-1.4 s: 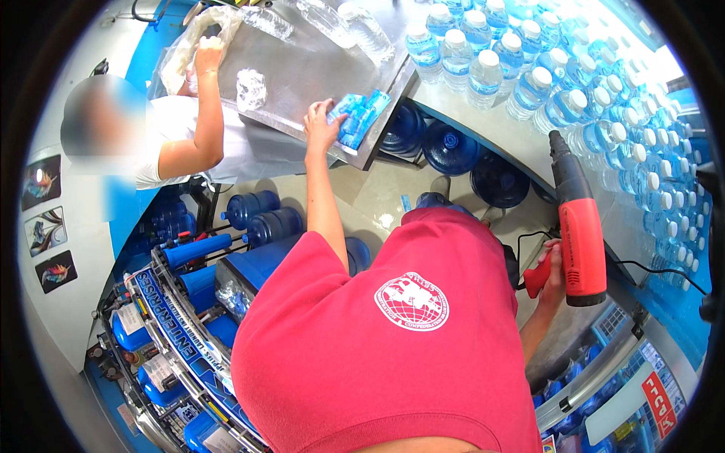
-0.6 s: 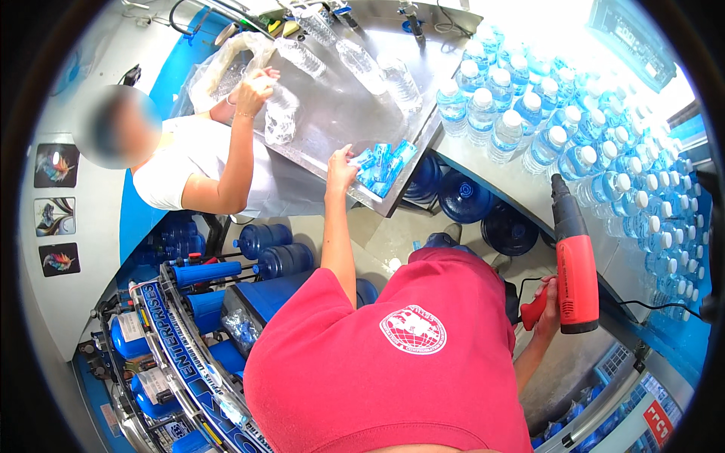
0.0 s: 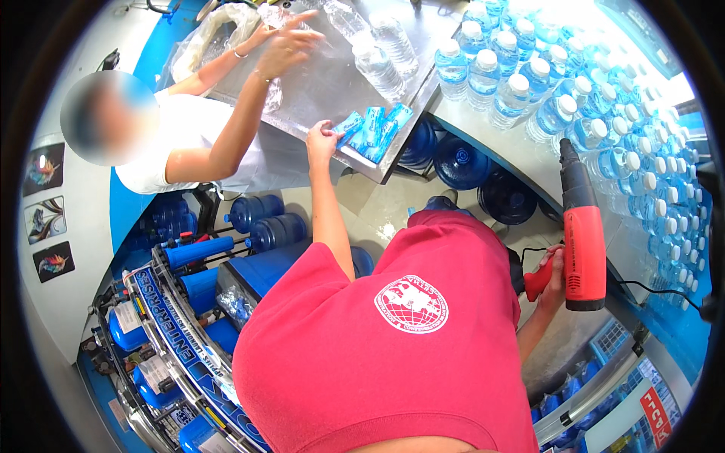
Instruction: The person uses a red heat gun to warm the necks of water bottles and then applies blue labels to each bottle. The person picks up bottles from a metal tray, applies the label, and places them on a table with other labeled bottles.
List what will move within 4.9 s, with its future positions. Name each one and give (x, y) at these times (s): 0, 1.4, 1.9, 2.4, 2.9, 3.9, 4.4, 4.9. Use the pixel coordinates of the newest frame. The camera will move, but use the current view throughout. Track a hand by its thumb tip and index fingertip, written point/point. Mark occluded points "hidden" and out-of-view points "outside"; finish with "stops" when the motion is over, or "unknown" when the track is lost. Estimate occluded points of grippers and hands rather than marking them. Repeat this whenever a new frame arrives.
red heat gun: (581, 226) (571, 219) (577, 228) (575, 227) (577, 231) (566, 242) (483, 119) (509, 137)
blue plastic label sleeve: (347, 126) (350, 131) (350, 116) (310, 74) (337, 35) (362, 51) (372, 63) (378, 73)
left hand: (346, 136)/(332, 125) (349, 140)/(341, 135) (356, 127)/(339, 107) (320, 66)/(301, 69) (341, 28)/(318, 20) (369, 59)/(359, 51) (400, 72)/(369, 47) (402, 91)/(367, 60)
right hand: (560, 249)/(554, 249) (551, 249)/(553, 236) (554, 255)/(553, 248) (554, 253)/(548, 254) (555, 257)/(551, 256) (535, 279)/(542, 262) (471, 160)/(471, 156) (491, 178)/(491, 174)

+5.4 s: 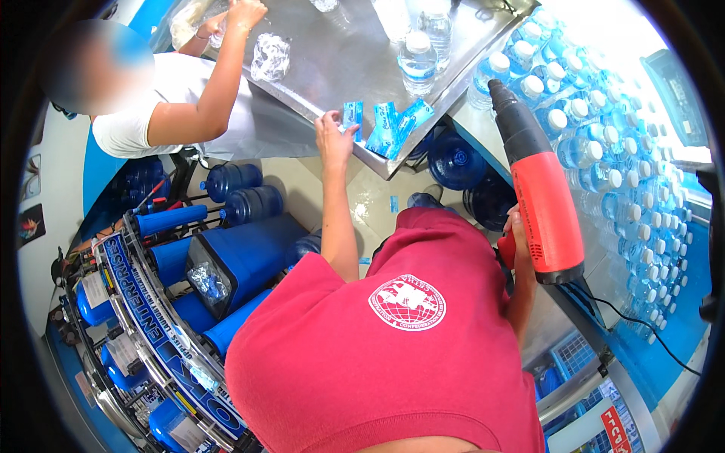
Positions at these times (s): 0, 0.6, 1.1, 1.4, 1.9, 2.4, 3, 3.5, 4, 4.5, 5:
red heat gun: (538, 181) (543, 199) (549, 211) (548, 217) (547, 222) (546, 181) (549, 160) (550, 69) (549, 76) (573, 79) (626, 148)
blue plastic label sleeve: (352, 119) (342, 118) (468, 46) outside outside outside outside (474, 70) (478, 103) (459, 19) (437, 1)
left hand: (362, 126)/(332, 113) (330, 123)/(325, 125) (403, 44)/(398, 35) outside outside outside (439, 3)/outside (464, 67)/(460, 57) (471, 81)/(472, 79) (428, 8)/(418, 12) (440, 5)/(424, 3)
right hand: (516, 214)/(512, 213) (522, 234)/(521, 230) (522, 240)/(523, 240) (522, 244)/(521, 243) (522, 249)/(525, 245) (521, 214)/(526, 205) (508, 198)/(513, 175) (490, 99)/(503, 84) (494, 115)/(497, 87) (517, 116)/(529, 95) (576, 171)/(589, 159)

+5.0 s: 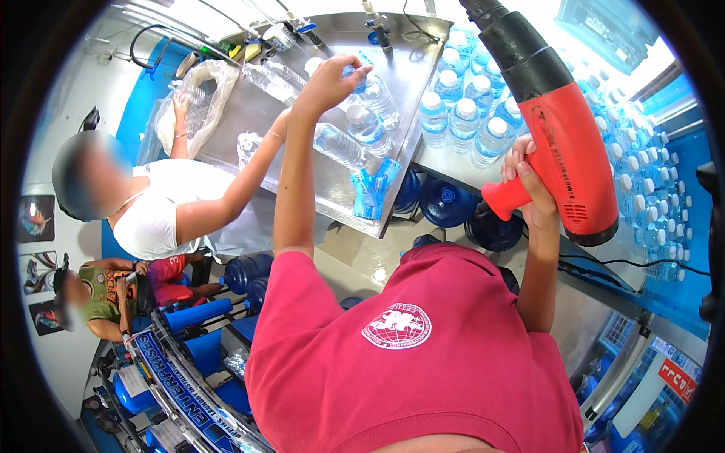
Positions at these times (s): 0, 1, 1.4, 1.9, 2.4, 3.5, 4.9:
red heat gun: (555, 119) (557, 139) (564, 144) (554, 140) (555, 140) (653, 269) (649, 340)
clear water bottle with white cap: (379, 100) (379, 100) (379, 100) (379, 100) (379, 100) (371, 76) (598, 210)
blue plastic label sleeve: (358, 74) (366, 77) (346, 81) (342, 72) (360, 75) (325, 50) (586, 186)
left hand: (369, 70)/(357, 72) (376, 94)/(360, 62) (349, 77)/(331, 67) (346, 64)/(327, 52) (368, 63)/(346, 61) (346, 55)/(329, 39) (589, 213)/(594, 178)
right hand: (519, 166)/(528, 149) (522, 186)/(529, 171) (530, 187)/(538, 173) (519, 187)/(528, 170) (520, 188)/(529, 171) (608, 275)/(623, 269) (621, 338)/(628, 337)

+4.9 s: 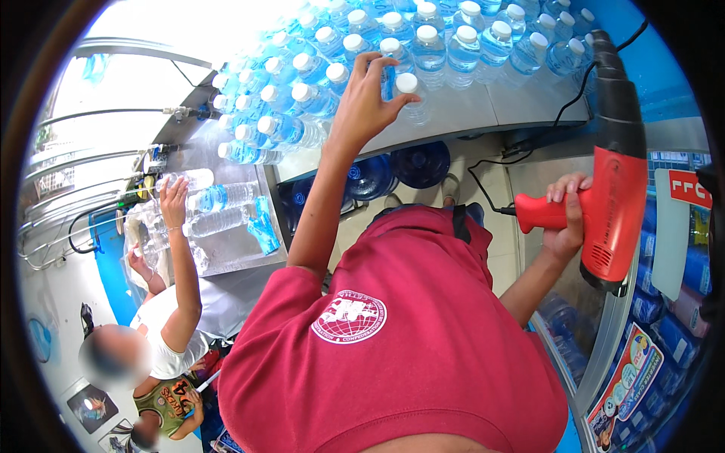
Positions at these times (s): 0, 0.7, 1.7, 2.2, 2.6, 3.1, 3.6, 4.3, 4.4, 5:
red heat gun: (615, 170) (488, 99) (480, 60) (506, 76) (559, 160) (528, 184) (513, 197) (484, 185) (485, 187) (488, 182)
blue plastic label sleeve: (387, 82) (426, 145) (412, 80) (408, 91) (410, 96) (410, 99) (418, 101) (417, 100) (415, 100) (409, 100)
left hand: (420, 98)/(395, 65) (428, 135)/(420, 89) (392, 75)/(384, 64) (400, 80)/(403, 66) (423, 111)/(406, 71) (424, 115)/(391, 82) (403, 99)/(397, 63) (400, 92)/(410, 75) (397, 91)/(409, 74) (403, 94)/(393, 73)
right hand: (569, 194)/(582, 185) (451, 150)/(462, 128) (438, 75)/(448, 69) (471, 103)/(473, 91) (525, 183)/(531, 177) (513, 206)/(515, 200) (518, 220)/(521, 213) (493, 218)/(496, 209) (491, 218)/(494, 208) (483, 211)/(486, 199)

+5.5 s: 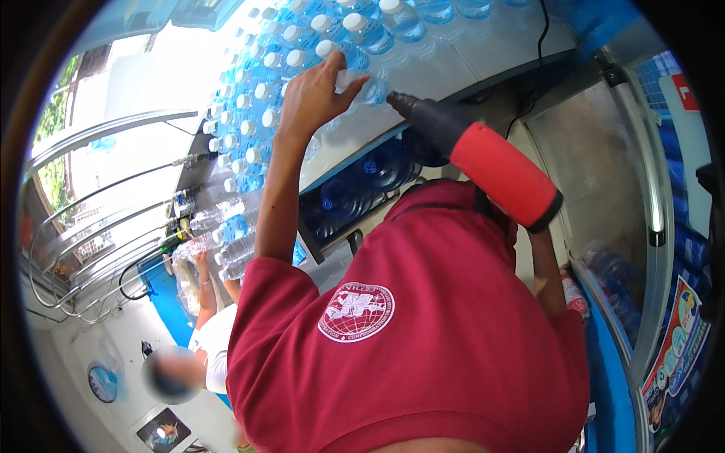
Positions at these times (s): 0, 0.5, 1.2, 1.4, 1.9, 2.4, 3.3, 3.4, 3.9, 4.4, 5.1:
red heat gun: (481, 153) (518, 156) (589, 171) (587, 159) (558, 116) (471, 81) (516, 141) (511, 142) (491, 116) (489, 113) (489, 137)
clear water bottle with white cap: (362, 87) (389, 72) outside outside hidden hidden hidden hidden hidden hidden hidden
clear water bottle with white cap: (236, 229) (236, 229) (236, 229) (236, 229) (240, 224) (244, 220) (352, 97) (353, 98) (355, 99) (353, 98) (360, 88)
blue plastic label sleeve: (234, 229) (234, 229) (234, 229) (234, 229) (239, 226) (244, 223) (355, 100) (355, 100) (358, 101) (356, 99) (364, 91)
blue plastic label sleeve: (370, 91) (394, 80) hidden hidden hidden hidden hidden hidden hidden hidden hidden
left hand: (369, 83)/(342, 66) (404, 67)/(376, 52) (538, 9)/outside (539, 16)/outside (226, 213)/(213, 213) (237, 220)/(226, 222) (364, 98)/(346, 75) (372, 104)/(341, 71) (365, 102)/(334, 73) (350, 96)/(344, 79) (369, 80)/(341, 69)
right hand: (489, 185)/(489, 171) (510, 190)/(514, 177) (565, 194)/(569, 178) (564, 186)/(570, 169) (536, 166)/(534, 134) (471, 143)/(459, 114) (512, 182)/(512, 183) (509, 181)/(507, 184) (499, 157)/(491, 150) (498, 148)/(494, 154) (492, 178)/(490, 176)

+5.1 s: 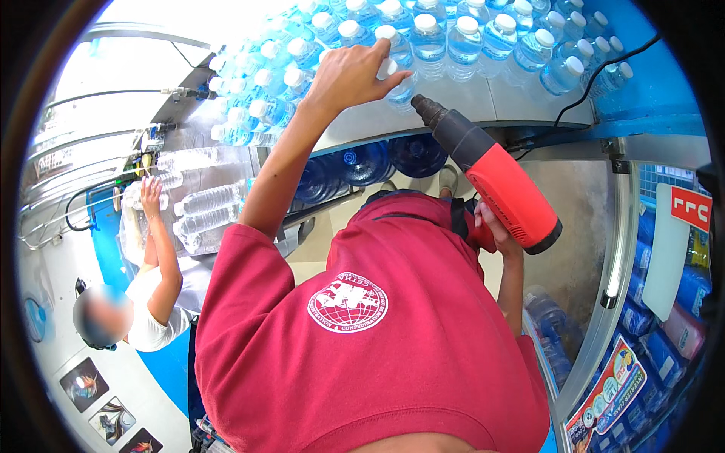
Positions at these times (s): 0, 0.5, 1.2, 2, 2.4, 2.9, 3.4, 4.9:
red heat gun: (491, 172) (546, 197) (568, 209) (423, 109) (414, 136) (394, 124) (385, 108) (435, 110)
clear water bottle with white cap: (395, 83) (465, 78) (501, 67) hidden hidden hidden hidden hidden
blue plastic label sleeve: (398, 87) (465, 85) hidden hidden hidden hidden hidden hidden
blue plastic label sleeve: hidden hidden hidden (256, 206) (260, 208) (264, 225) (257, 225) (233, 218)
left hand: (408, 80)/(384, 57) (479, 82)/(469, 56) (515, 82)/(495, 43) (264, 208)/(254, 211) (268, 207)/(251, 207) (266, 229)/(256, 243) (251, 239)/(251, 237) (224, 218)/(221, 216)
right hand: (481, 209)/(479, 206) (525, 222)/(519, 217) (544, 249)/(542, 213) (433, 169)/(419, 137) (410, 196)/(410, 154) (397, 189)/(399, 143) (393, 170)/(389, 131) (430, 162)/(421, 133)

